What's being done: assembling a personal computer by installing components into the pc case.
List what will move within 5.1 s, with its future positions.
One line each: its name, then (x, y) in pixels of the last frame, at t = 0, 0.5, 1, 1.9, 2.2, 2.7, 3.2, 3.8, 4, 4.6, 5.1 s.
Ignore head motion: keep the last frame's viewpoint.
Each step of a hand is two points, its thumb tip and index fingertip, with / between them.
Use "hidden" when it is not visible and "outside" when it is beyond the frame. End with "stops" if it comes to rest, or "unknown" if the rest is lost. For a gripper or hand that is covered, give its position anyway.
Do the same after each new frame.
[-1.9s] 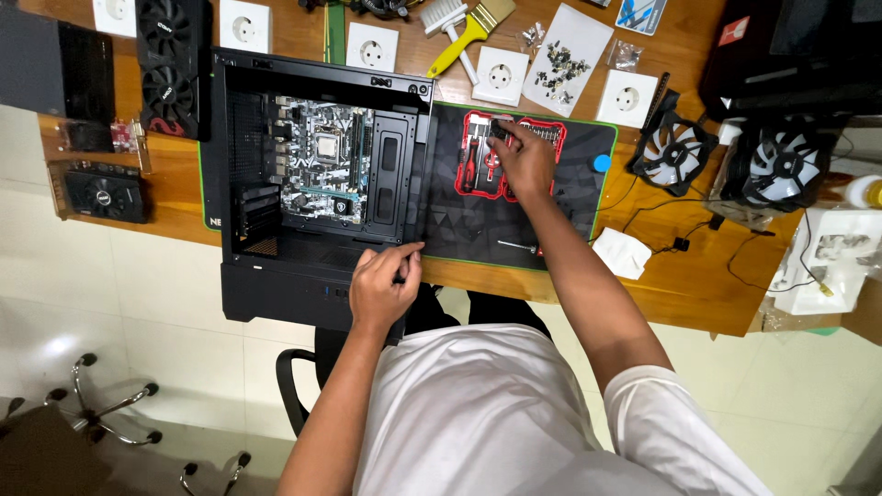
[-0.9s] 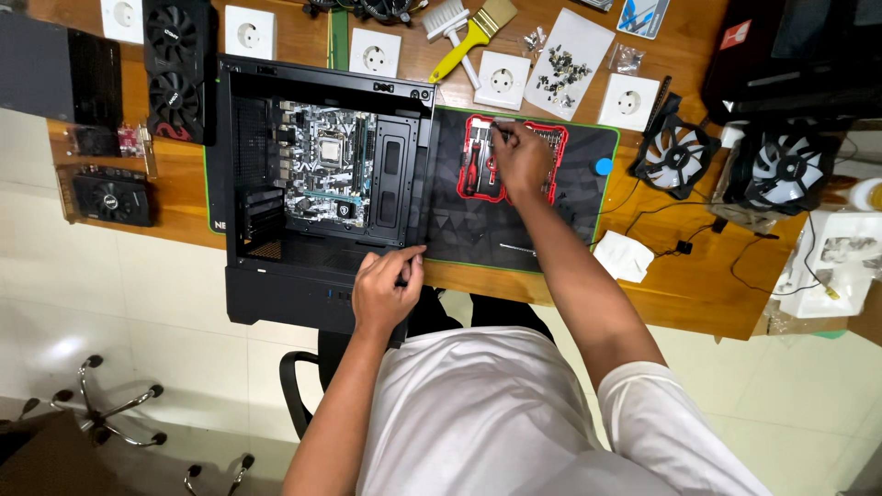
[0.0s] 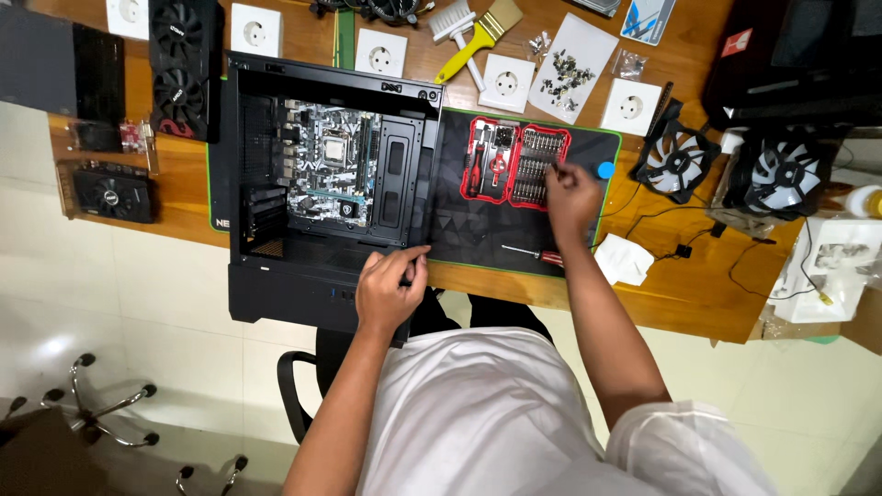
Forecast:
left hand: (421, 257)/(427, 251) (423, 258)/(430, 251) (420, 258)/(427, 251) (419, 261)/(428, 254) (420, 262)/(427, 254) (420, 261)/(427, 253) (422, 261)/(429, 254) (501, 234)/(505, 219) (502, 197)/(496, 160) (506, 187)/(496, 147) (508, 185)/(496, 142)
right hand: (550, 169)/(558, 164) (554, 189)/(565, 187) (490, 157)/(509, 129) (494, 155)/(506, 129) (494, 156)/(507, 127) (495, 154)/(504, 131) (497, 158)/(509, 139) (502, 157)/(503, 153) (502, 157)/(504, 154) (502, 154)/(504, 153) (506, 151)/(507, 149)

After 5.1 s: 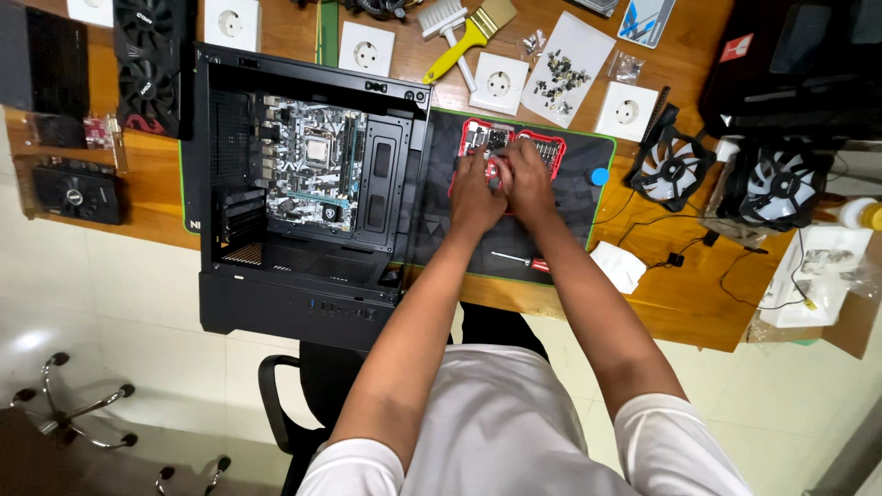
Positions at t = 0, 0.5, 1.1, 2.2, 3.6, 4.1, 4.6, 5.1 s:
left hand: (499, 190)/(486, 145) (496, 191)/(485, 145) (499, 192)/(487, 145) (508, 194)/(485, 149) (498, 213)/(496, 179) (493, 235)/(496, 209) stops
right hand: (496, 155)/(498, 153) (501, 157)/(513, 130) (507, 135)/(503, 126) (515, 137)/(504, 132) (483, 130)/(488, 132) (486, 133)/(491, 116) (487, 121)/(484, 124) (491, 126)/(494, 133)

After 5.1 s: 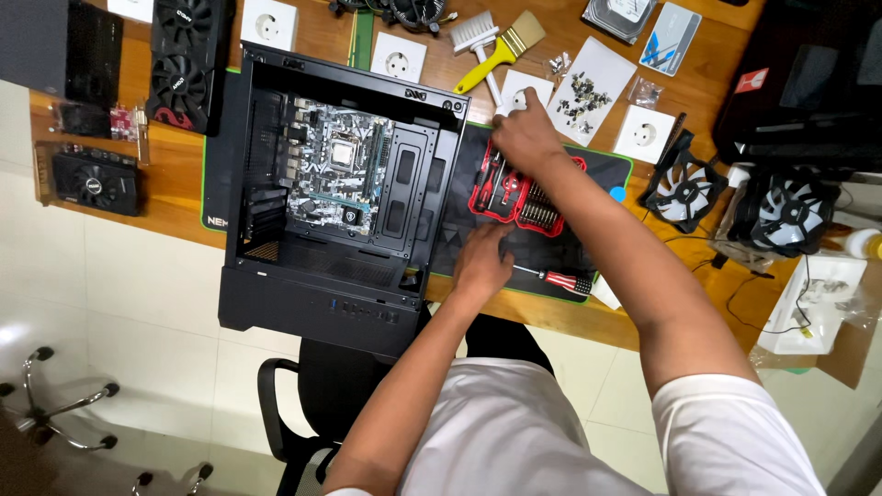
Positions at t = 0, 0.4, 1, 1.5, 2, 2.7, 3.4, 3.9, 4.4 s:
left hand: (508, 251)/(513, 225) (504, 250)/(519, 220) (485, 228)/(495, 220) (506, 244)/(516, 222) (482, 231)/(479, 207) (486, 235)/(478, 210) stops
right hand: (512, 145)/(515, 152) (584, 162)/(593, 153) (578, 198)/(582, 194) (570, 193)/(575, 183) (583, 186)/(583, 185) (526, 171)/(529, 165) (525, 168)/(530, 170) (514, 172)/(519, 173) (524, 173)/(528, 172)

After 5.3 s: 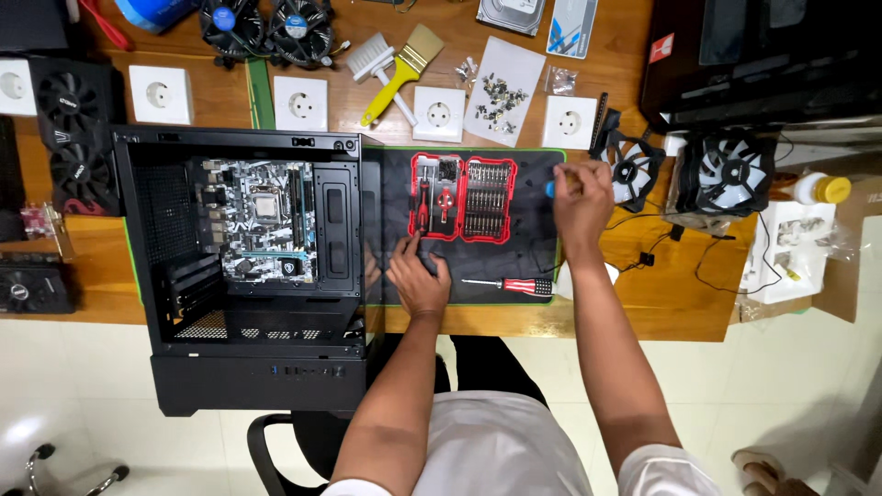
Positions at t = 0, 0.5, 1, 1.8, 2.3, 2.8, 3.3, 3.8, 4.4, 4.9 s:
blue bottle cap: (551, 189) (568, 196) hidden hidden (579, 205) stops
right hand: (556, 172)/(559, 171) (554, 189)/(555, 186) (573, 180)/(574, 179) (531, 185)/(535, 184) (479, 183)/(480, 179) (454, 176)/(455, 177) (459, 181)/(454, 176) (454, 180)/(461, 181) (511, 175)/(512, 175) (550, 167)/(553, 168)

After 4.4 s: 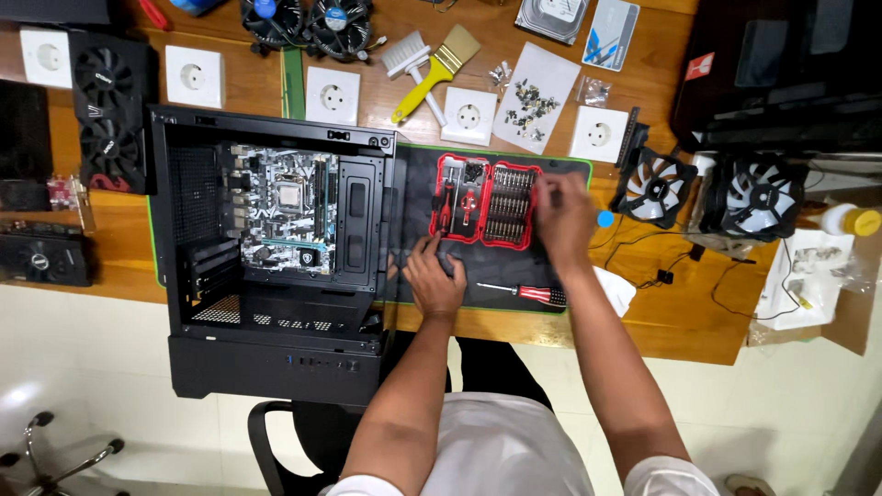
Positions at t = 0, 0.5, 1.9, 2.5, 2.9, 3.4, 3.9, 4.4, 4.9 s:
right hand: (536, 183)/(537, 183) (574, 178)/(577, 179) (475, 180)/(477, 180) (544, 184)/(543, 178) (552, 181)/(554, 179) (522, 183)/(521, 178) (464, 190)/(467, 184) stops

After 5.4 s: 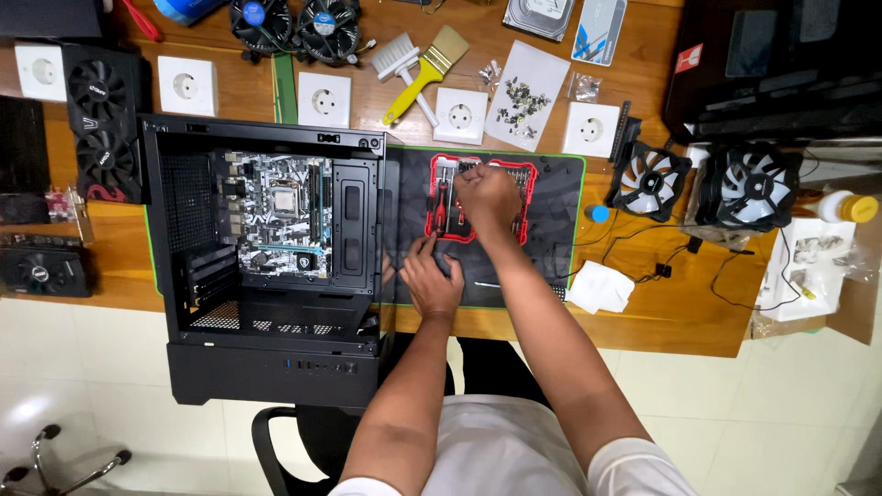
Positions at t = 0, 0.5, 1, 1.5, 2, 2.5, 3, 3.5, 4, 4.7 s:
right hand: (459, 182)/(463, 180) (456, 182)/(460, 186) (456, 183)/(462, 182) (503, 187)/(506, 183) (548, 189)/(550, 188) (491, 184)/(492, 180) (464, 173)/(461, 169) (465, 182)/(464, 181) (482, 180)/(483, 175) (557, 178)/(558, 176)

